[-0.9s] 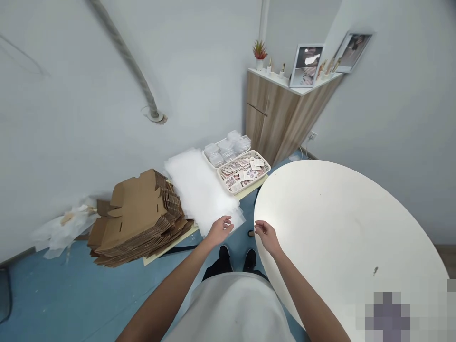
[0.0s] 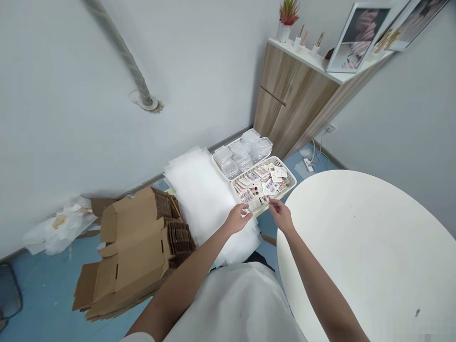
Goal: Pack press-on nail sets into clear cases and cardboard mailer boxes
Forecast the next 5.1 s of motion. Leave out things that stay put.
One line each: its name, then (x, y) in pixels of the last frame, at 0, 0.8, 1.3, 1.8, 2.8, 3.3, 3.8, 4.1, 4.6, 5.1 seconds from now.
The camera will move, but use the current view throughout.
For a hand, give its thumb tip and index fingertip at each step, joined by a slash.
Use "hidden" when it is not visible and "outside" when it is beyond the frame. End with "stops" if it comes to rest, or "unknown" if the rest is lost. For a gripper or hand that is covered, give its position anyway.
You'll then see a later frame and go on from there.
white card of pink press-on nails: hidden (259, 175) (258, 185) (270, 234) outside outside (344, 297) (320, 269) (294, 243) (291, 239)
left hand: (252, 214)/(251, 206) (261, 181)/(256, 173) (255, 186)/(253, 183) (262, 237)/(257, 222) outside/(380, 330) outside/(373, 332) (333, 307)/(337, 274) (310, 274)/(317, 250) (284, 243)/(292, 233) (281, 242)/(288, 232)
right hand: (270, 205)/(269, 200) (260, 179)/(260, 173) (263, 188)/(264, 183) (276, 247)/(282, 231) outside outside (357, 317)/(358, 296) (323, 286)/(334, 268) (292, 255)/(303, 243) (288, 251)/(297, 242)

